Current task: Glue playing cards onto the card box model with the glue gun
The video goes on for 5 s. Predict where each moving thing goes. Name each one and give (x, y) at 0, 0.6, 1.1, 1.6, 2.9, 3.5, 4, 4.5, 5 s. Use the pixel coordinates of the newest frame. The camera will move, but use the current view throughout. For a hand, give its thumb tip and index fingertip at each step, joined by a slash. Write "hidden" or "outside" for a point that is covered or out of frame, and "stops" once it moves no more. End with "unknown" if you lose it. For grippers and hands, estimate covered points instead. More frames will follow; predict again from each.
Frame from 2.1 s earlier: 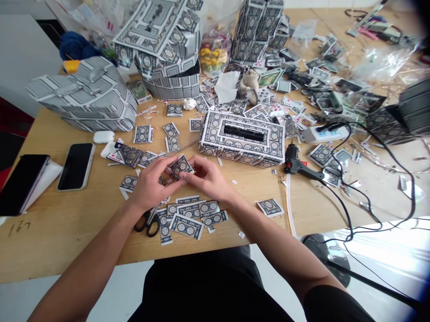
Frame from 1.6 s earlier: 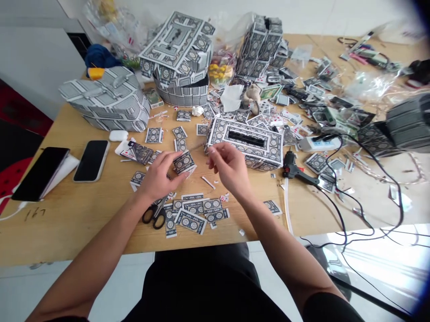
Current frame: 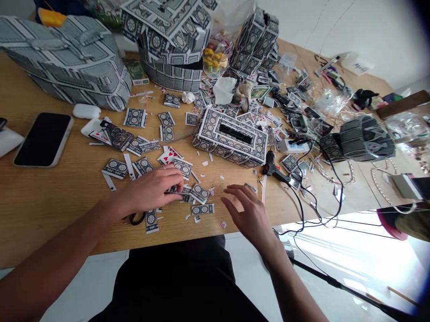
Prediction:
small stack of cut card strips: (175, 190) (171, 170) (176, 171) (166, 157) (168, 158) (167, 158) (162, 151) (173, 160) (177, 162)
patterned card strip: hidden hidden hidden (187, 186) (197, 188) (199, 168) (177, 116) stops
left hand: (184, 194)/(177, 194) (175, 165)/(177, 163) (185, 182)/(190, 156) (171, 162)/(172, 143) (175, 165)/(175, 146) (176, 165)/(173, 143) (170, 159)/(163, 137) (179, 171)/(180, 147) (179, 173)/(181, 150)
right hand: (224, 196)/(221, 192) (204, 192)/(207, 176) (181, 177)/(182, 160) (189, 193)/(187, 182) (206, 188)/(200, 185) (202, 167)/(205, 170) (182, 118)/(177, 113) (174, 158)/(173, 150) (179, 161)/(177, 153)

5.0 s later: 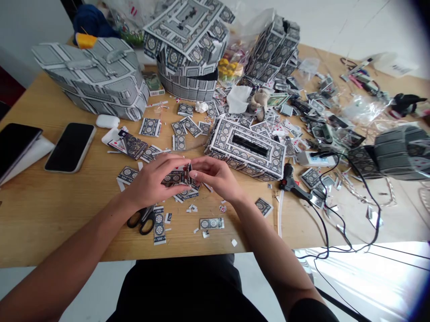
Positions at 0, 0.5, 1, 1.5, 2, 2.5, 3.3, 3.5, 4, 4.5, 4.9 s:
small stack of cut card strips: (187, 174) (187, 172) (186, 169) (188, 173) (189, 176) (181, 169) (177, 170) (176, 166) (175, 173) (190, 186) (191, 187)
left hand: (189, 185)/(192, 163) (190, 187)/(189, 164) (185, 179)/(183, 172) (184, 179)/(193, 164) (182, 182)/(191, 170) (180, 175)/(185, 160) (185, 174)/(182, 168) (183, 171)/(181, 164) (178, 168)/(180, 168) (193, 203)/(194, 168) (195, 201)/(196, 176)
right hand: (190, 175)/(189, 164) (189, 180)/(192, 162) (187, 184)/(189, 163) (192, 177)/(191, 163) (192, 183)/(190, 165) (201, 170)/(195, 161) (201, 166)/(196, 157) (199, 167)/(193, 162) (180, 198)/(180, 195) (192, 190)/(192, 184) (191, 192)/(191, 182)

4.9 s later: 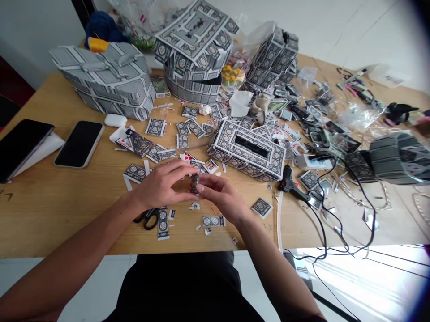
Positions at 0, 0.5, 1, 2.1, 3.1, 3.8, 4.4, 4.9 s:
small stack of cut card strips: (196, 183) (199, 183) (198, 182) (190, 177) (176, 166) (178, 165) (189, 168) (194, 168)
cut card piece with red pips: hidden hidden hidden (216, 180) (217, 177) (214, 166) hidden hidden
left hand: (200, 197)/(201, 173) (200, 200)/(201, 171) (199, 193)/(202, 174) (193, 185)/(191, 166) (181, 170)/(178, 161) (183, 167)/(182, 161) (193, 176)/(192, 164) (189, 167)/(190, 160)
right hand: (196, 188)/(195, 180) (197, 191)/(200, 177) (200, 187)/(200, 175) (223, 180)/(212, 173) (210, 173)/(214, 163) (212, 168)/(208, 161) (201, 169)/(195, 172) (201, 166)/(199, 171)

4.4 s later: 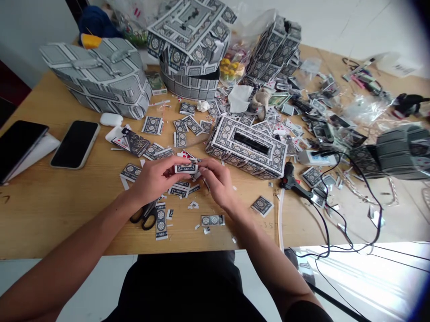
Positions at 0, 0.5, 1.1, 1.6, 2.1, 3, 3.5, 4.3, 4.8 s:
small stack of cut card strips: (186, 167) (191, 167) (193, 166) (193, 167) (192, 168) (190, 167) (187, 160) (196, 166) (195, 166)
left hand: (190, 175)/(189, 163) (186, 166)/(187, 158) (182, 168)/(187, 156) (186, 169)/(182, 170) (181, 170)/(180, 174) (187, 175)/(183, 167) (184, 167)/(181, 155) (188, 180)/(183, 179) (191, 183)/(189, 170)
right hand: (199, 168)/(193, 171) (198, 165)/(196, 170) (201, 164)/(200, 170) (200, 164)/(199, 170) (198, 165)/(198, 171) (196, 166)/(196, 169) (199, 171)/(196, 154) (195, 178)/(201, 159) (193, 177)/(195, 156)

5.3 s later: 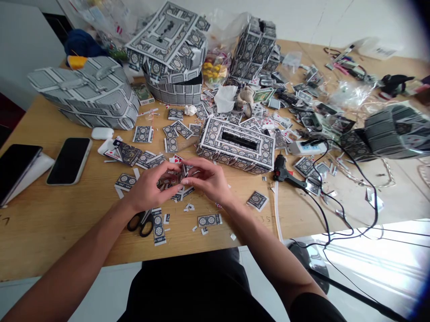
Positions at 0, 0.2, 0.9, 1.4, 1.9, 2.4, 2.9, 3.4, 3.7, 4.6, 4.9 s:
left hand: (182, 186)/(180, 173) (181, 185)/(180, 173) (182, 182)/(177, 164) (178, 177)/(180, 165) (180, 181)/(181, 165) (176, 176)/(180, 165) (178, 174)/(178, 171) (180, 175)/(178, 175) (180, 173)/(179, 175) (179, 173)/(176, 180) (179, 174)/(174, 181)
right hand: (180, 183)/(181, 163) (179, 185)/(179, 165) (188, 172)/(190, 159) (179, 181)/(179, 166) (180, 179)/(185, 165) (181, 178)/(184, 164) (179, 183)/(179, 165) (181, 180)/(177, 166) (181, 182)/(178, 166) (180, 181)/(176, 168) (179, 183)/(175, 169)

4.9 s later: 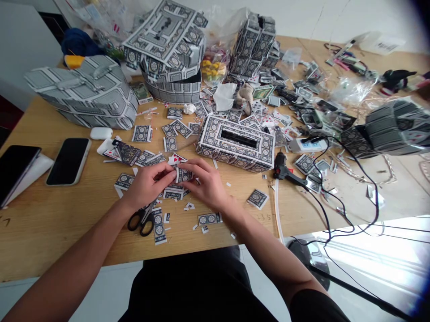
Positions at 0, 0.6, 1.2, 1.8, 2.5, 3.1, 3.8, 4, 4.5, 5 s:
small stack of cut card strips: (184, 174) (184, 175) (186, 174) (185, 173) (181, 173) (172, 178) (180, 173) (180, 174) (181, 175) (179, 169)
left hand: (178, 173)/(174, 180) (176, 174)/(172, 182) (178, 177)/(172, 186) (177, 176)/(174, 182) (176, 173)/(169, 181) (166, 164)/(159, 175) (168, 166)/(154, 179) (172, 172)/(171, 168) (175, 177)/(169, 172) (174, 174)/(177, 167)
right hand: (179, 182)/(174, 168) (178, 184)/(174, 168) (180, 180)/(176, 165) (179, 182)/(176, 166) (178, 180)/(176, 164) (176, 188)/(179, 184) (188, 172)/(183, 172) (189, 173)/(182, 171) (187, 168)/(186, 171) (183, 168)/(185, 173)

